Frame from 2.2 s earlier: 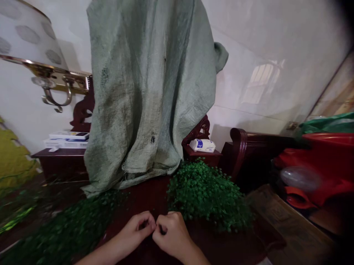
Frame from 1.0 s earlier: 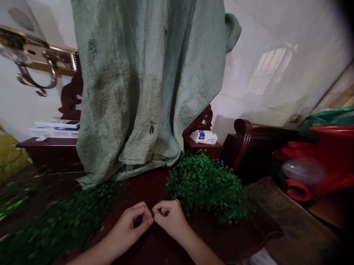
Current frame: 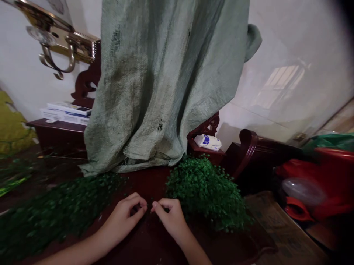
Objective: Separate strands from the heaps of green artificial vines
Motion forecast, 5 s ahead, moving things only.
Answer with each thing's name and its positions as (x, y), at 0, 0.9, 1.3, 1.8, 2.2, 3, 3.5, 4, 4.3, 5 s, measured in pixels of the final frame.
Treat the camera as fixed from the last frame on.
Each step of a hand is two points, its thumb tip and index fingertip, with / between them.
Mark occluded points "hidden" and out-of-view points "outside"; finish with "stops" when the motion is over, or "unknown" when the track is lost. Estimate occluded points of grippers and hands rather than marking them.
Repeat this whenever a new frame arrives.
small green artificial vine sprig: (157, 208) (157, 215) (156, 217) (157, 216) (155, 213) (158, 215) stops
left hand: (146, 206)/(147, 213) (146, 213)/(147, 221) (145, 217)/(148, 223) (142, 215)/(146, 217) (140, 208)/(142, 210) (137, 209)/(140, 211) (138, 198)/(141, 200) (140, 205)/(143, 210) (145, 217)/(148, 218) (148, 225)/(151, 230)
right hand: (154, 203)/(150, 212) (153, 216)/(150, 218) (154, 219)/(153, 220) (158, 205)/(153, 211) (157, 215)/(152, 213) (155, 220)/(154, 214) (158, 222)/(158, 218) (159, 221)/(160, 218) (153, 217)/(162, 213) (146, 223)/(151, 214)

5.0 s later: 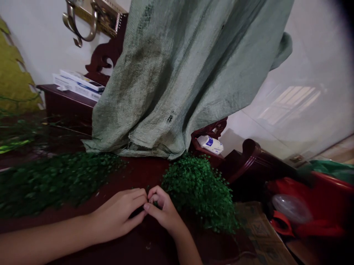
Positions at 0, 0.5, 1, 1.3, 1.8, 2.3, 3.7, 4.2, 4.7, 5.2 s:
left hand: (145, 209)/(147, 214) (145, 207)/(146, 215) (146, 208)/(149, 212) (147, 208)/(150, 212) (148, 206)/(146, 216) (148, 207)/(153, 208) (147, 204)/(152, 205) (147, 205)/(152, 207) (145, 204)/(152, 206) (145, 205)/(151, 210)
right hand: (143, 207)/(149, 200) (146, 209)/(148, 201) (149, 207)/(149, 198) (148, 207)/(150, 198) (149, 206)/(148, 201) (152, 203)/(151, 196) (146, 200)/(148, 198) (148, 200)/(149, 197) stops

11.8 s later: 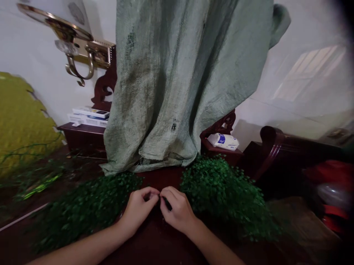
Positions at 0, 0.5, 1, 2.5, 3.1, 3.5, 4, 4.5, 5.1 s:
small green artificial vine sprig: (164, 201) (168, 197) (166, 196) (169, 197) (171, 198) (173, 196) (177, 197) (175, 195) (170, 197)
left hand: (157, 195)/(161, 196) (164, 196)/(165, 197) (161, 195)/(163, 195) (162, 190)/(162, 202) (160, 191)/(163, 193) (157, 191)/(160, 191) (172, 239)/(184, 226) (172, 219)/(175, 204) (164, 206)/(170, 202)
right hand: (164, 199)/(157, 200) (164, 196)/(167, 190) (164, 196)/(167, 190) (167, 195)/(166, 188) (169, 193)/(166, 187) (171, 196)/(167, 186) (174, 192)/(172, 183) (173, 193)/(170, 184) (173, 200)/(166, 185)

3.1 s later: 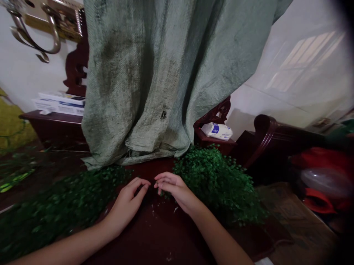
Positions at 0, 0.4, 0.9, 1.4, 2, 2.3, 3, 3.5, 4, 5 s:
left hand: (149, 184)/(153, 186) (146, 184)/(150, 185) (161, 233)/(174, 218) (161, 212)/(165, 196) (153, 199)/(160, 195) (154, 199)/(158, 198) (153, 192)/(151, 199) (153, 196)/(155, 192) (153, 195)/(157, 193) (152, 191)/(153, 194)
right hand: (158, 186)/(155, 180) (161, 189)/(157, 179) (164, 185)/(161, 176) (163, 186)/(160, 177) (163, 193)/(156, 178) (159, 198)/(154, 181) (155, 192)/(155, 181) (155, 189)/(159, 179) stops

